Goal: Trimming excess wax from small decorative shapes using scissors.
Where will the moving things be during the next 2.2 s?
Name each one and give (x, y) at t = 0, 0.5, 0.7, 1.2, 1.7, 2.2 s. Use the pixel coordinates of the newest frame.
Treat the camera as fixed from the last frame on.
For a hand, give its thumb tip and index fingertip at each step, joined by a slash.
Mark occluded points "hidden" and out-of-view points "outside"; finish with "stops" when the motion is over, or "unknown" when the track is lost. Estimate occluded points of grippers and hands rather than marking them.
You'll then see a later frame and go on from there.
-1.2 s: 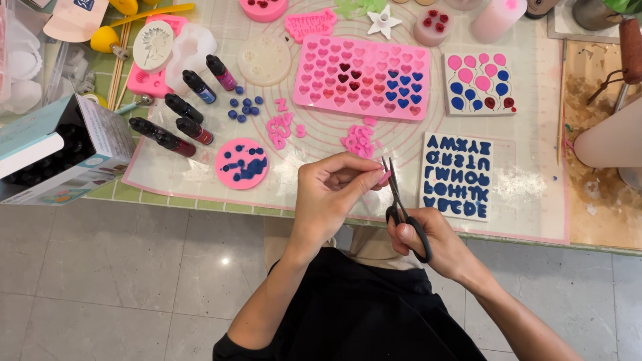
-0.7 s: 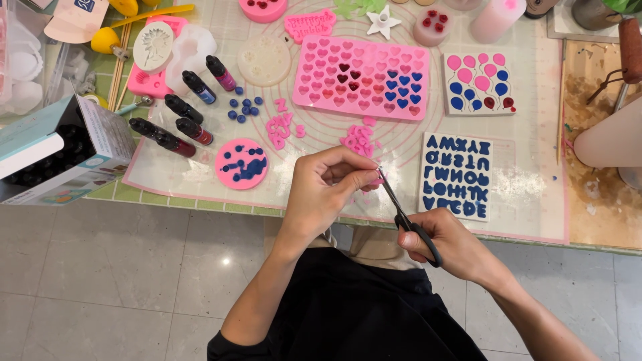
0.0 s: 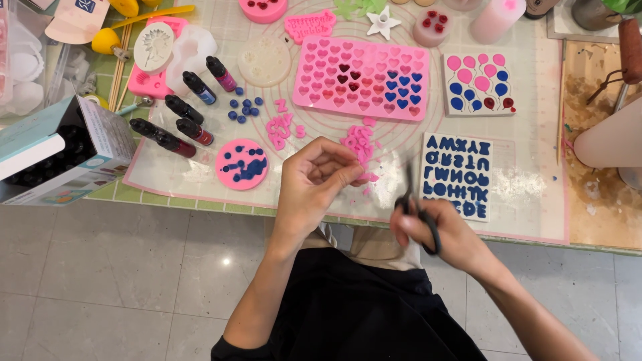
black-handled scissors: (412, 204) (439, 189) (454, 184) (436, 171) (450, 166) (453, 170)
small pink wax shape: (365, 178) (381, 184) (386, 188) (389, 195) (389, 174) (386, 170)
left hand: (358, 168)/(353, 159) (374, 181)/(368, 168) (376, 185)/(373, 166) (380, 190)/(375, 163) (379, 174)/(381, 161) (379, 175)/(380, 168)
right hand: (398, 224)/(400, 236) (388, 191)/(386, 184) (395, 190)/(392, 184) (405, 185)/(403, 197) (399, 182)/(393, 187) (398, 182)/(391, 182)

